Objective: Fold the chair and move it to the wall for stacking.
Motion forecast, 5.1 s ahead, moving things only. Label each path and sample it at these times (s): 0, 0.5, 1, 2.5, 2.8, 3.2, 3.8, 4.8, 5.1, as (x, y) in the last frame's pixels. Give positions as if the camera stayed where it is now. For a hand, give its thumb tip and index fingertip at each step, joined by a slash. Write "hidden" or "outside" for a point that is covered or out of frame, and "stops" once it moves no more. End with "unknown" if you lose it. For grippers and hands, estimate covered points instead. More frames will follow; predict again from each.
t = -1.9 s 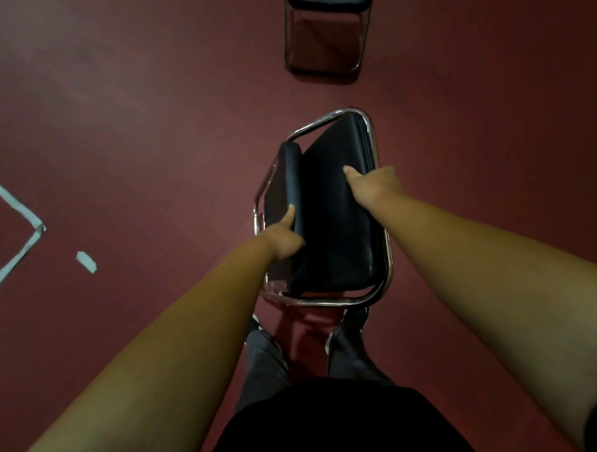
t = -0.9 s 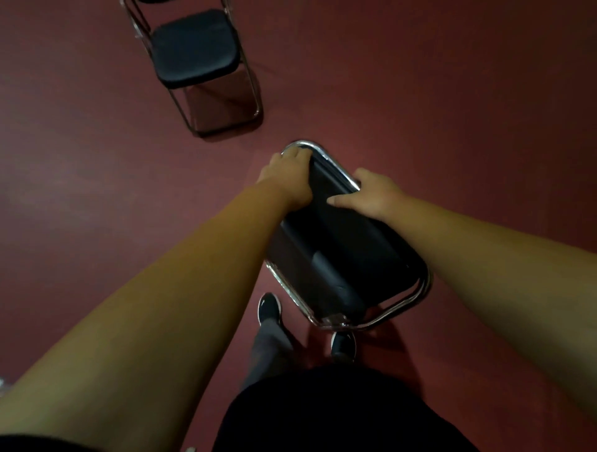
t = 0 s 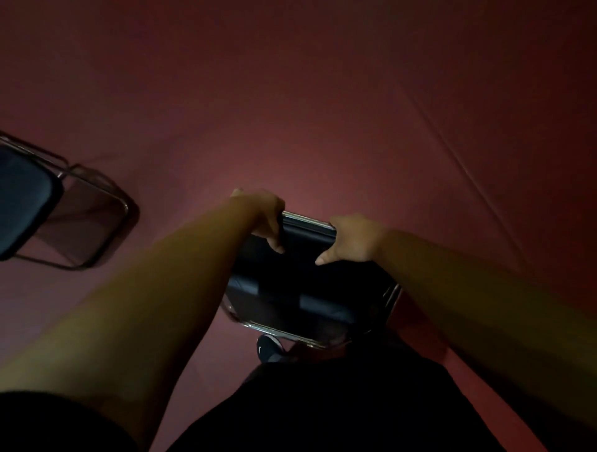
black folding chair with chrome frame: (310, 278) (457, 129) (525, 65) outside outside outside outside outside outside
left hand: (287, 254)/(275, 223) (444, 101)/(432, 67) (525, 40)/outside outside outside outside outside outside outside
right hand: (316, 263)/(329, 235) (479, 116)/(495, 96) (556, 55)/(587, 42) outside outside outside outside outside outside

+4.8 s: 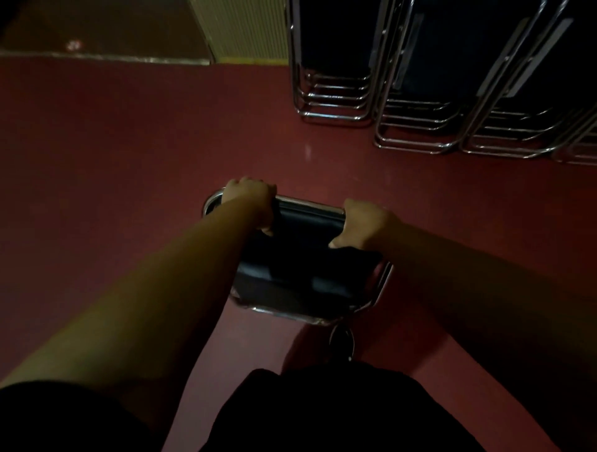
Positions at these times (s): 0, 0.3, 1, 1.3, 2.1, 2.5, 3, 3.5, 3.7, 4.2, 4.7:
black folding chair with chrome frame: (303, 261) (336, 186) (268, 127) (259, 116) (332, 19) outside outside outside outside outside outside
left hand: (274, 235)/(269, 199) (308, 173)/(301, 135) (251, 125)/(244, 98) (239, 117)/(231, 93) (302, 40)/(292, 26) outside outside outside outside outside outside/(211, 13)
right hand: (328, 248)/(347, 215) (362, 185)/(383, 158) (296, 119)/(308, 93) (286, 106)/(294, 81) (341, 35)/(349, 27) outside outside outside outside outside outside

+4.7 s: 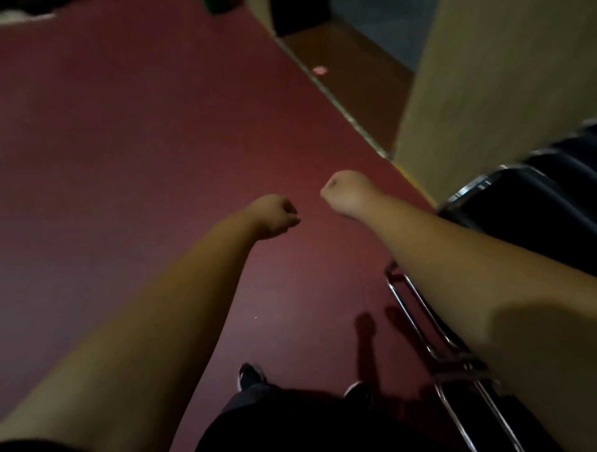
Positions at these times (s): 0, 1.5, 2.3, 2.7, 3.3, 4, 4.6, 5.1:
left hand: (297, 219)/(292, 221) outside outside outside outside outside outside outside
right hand: (327, 193)/(335, 209) outside outside outside outside outside outside outside

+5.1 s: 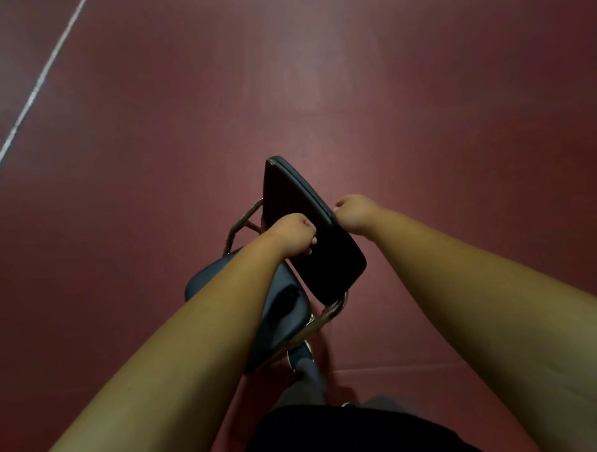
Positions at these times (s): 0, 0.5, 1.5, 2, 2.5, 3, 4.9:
black folding chair with chrome frame: (289, 261) (273, 270) (260, 283) (249, 294) (221, 305) (232, 299) (325, 241)
left hand: (309, 232)/(314, 241) (272, 194)/(258, 210) (225, 224)/(238, 237) (201, 245)/(217, 256) (168, 271)/(189, 279) (188, 275)/(198, 278) (321, 234)/(298, 225)
right hand: (342, 213)/(341, 218) (300, 219)/(298, 230) (295, 242)/(305, 249) (244, 249)/(259, 274) (190, 271)/(225, 298) (199, 251)/(217, 284) (326, 157)/(355, 174)

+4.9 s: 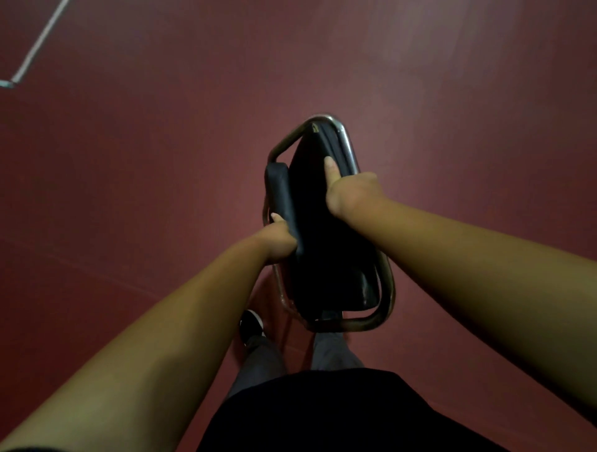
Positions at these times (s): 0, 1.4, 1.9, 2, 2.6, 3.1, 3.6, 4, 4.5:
black folding chair with chrome frame: (326, 228) (350, 208) (333, 218) (326, 224) (268, 342) outside outside outside outside
left hand: (293, 243)/(277, 219) (359, 163)/(400, 130) (347, 195)/(380, 177) (343, 203)/(374, 190) (295, 328)/(328, 341) outside outside outside outside
right hand: (329, 156)/(364, 186) (358, 169)/(409, 178) (355, 240)/(393, 258) (348, 250)/(383, 274) (255, 380)/(290, 411) outside outside outside outside

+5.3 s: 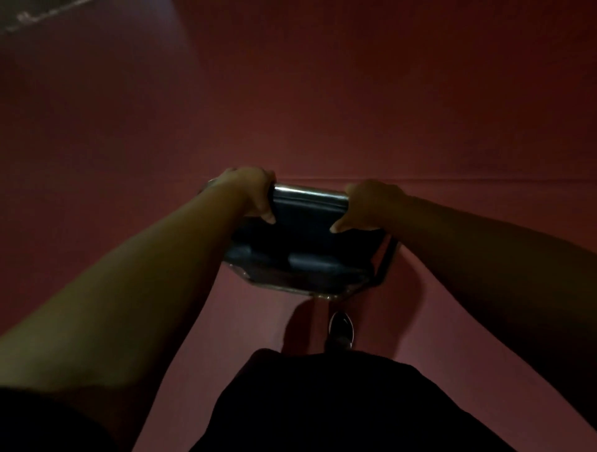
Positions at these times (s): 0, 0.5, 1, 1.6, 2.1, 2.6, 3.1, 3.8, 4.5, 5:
black folding chair with chrome frame: (303, 240) (324, 174) (295, 133) (320, 83) outside outside outside outside outside outside
left hand: (278, 228)/(271, 193) (305, 149)/(300, 119) (274, 112)/(267, 91) (298, 66)/(289, 58) outside outside outside outside outside outside
right hand: (328, 232)/(348, 198) (349, 163)/(367, 142) (318, 112)/(331, 94) (337, 59)/(346, 56) outside outside outside outside outside outside

